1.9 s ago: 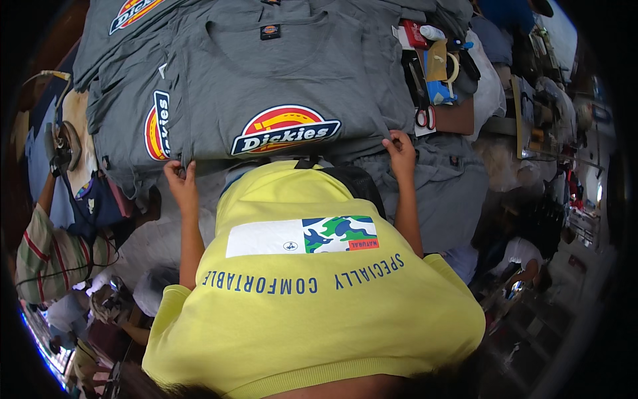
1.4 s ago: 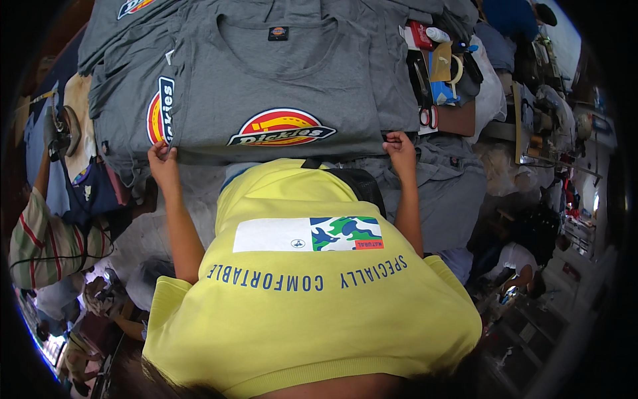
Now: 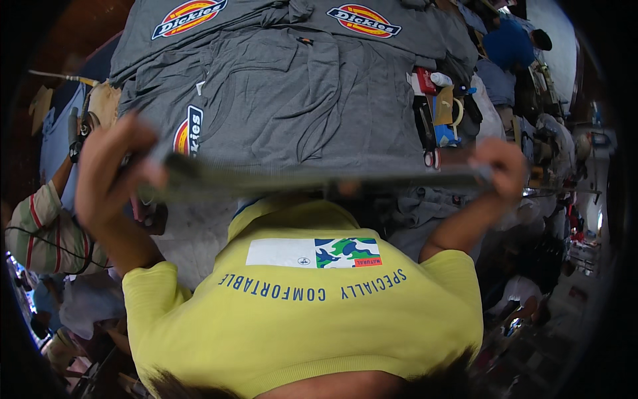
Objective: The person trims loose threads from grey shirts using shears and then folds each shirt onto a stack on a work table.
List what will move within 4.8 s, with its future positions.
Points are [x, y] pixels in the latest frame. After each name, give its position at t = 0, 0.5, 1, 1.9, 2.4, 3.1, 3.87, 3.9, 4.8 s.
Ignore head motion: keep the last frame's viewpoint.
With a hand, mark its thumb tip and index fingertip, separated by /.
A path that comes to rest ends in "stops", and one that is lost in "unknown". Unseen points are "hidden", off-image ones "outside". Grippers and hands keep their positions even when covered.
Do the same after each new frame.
grey Dickies T-shirt: [319, 182] [293, 117] [297, 114] [302, 110] [295, 115] [295, 112] [295, 111] [294, 112] [243, 162]
left hand: [150, 151]/[148, 105] [224, 27]/[219, 24] [346, 133]/[354, 116] [279, 74]/[271, 57] [217, 58]/[205, 68] [204, 33]/[233, 41] [201, 166]/[195, 157] [202, 168]/[195, 160] [112, 213]/[90, 184]
right hand: [482, 161]/[479, 158] [357, 29]/[359, 23] [370, 54]/[373, 60] [379, 28]/[353, 35] [381, 28]/[356, 33] [380, 27]/[354, 35] [385, 166]/[390, 158] [384, 167]/[390, 158] [442, 126]/[453, 79]

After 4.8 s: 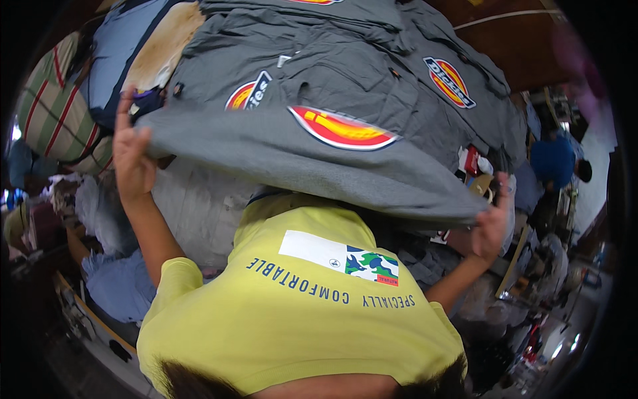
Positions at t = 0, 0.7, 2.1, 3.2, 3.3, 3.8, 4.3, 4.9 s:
grey Dickies T-shirt: [314, 160] [78, 160] hidden hidden hidden hidden hidden hidden
grey Dickies T-shirt: [344, 85] [344, 85] [344, 85] [425, 173] [433, 202] [401, 151] [376, 145] [364, 144]
left hand: [147, 133]/[136, 92] [58, 258]/[48, 248] [320, 153]/[319, 142] [318, 161]/[322, 135] [302, 157]/[314, 141] outside [282, 106]/[274, 93] [250, 109]/[249, 107]
right hand: [477, 210]/[501, 174] outside [427, 183]/[433, 176] [526, 245]/[533, 232] [521, 280]/[530, 270] [522, 216]/[526, 206] [427, 210]/[437, 204] [429, 226]/[429, 228]

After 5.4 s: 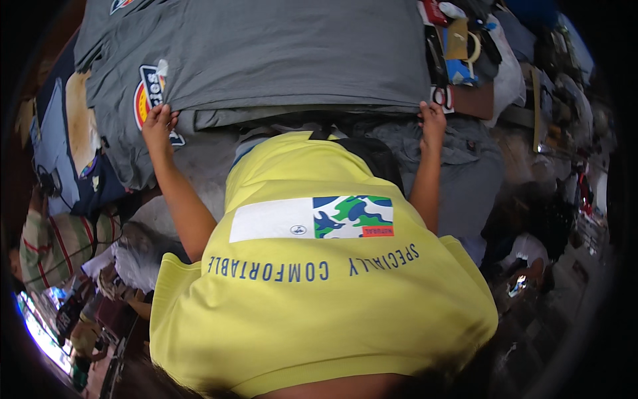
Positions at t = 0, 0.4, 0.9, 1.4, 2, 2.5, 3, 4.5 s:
grey Dickies T-shirt: [294, 52] [307, 51] [306, 47] [305, 26] [313, 27] [295, 35] [280, 28] [309, 29]
left hand: [165, 105]/[165, 104] [167, 106]/[164, 102] [155, 94]/[158, 83] [241, 53]/[232, 36] [298, 76]/[292, 47] [253, 83]/[230, 62] [192, 62]/[185, 48] [314, 62]/[307, 63]
right hand: [422, 102]/[424, 103] [420, 106]/[423, 101] [431, 83]/[435, 80] [364, 55]/[372, 37] [367, 68]/[381, 48] [373, 69]/[383, 47] [372, 51]/[380, 36] [437, 95]/[448, 82]

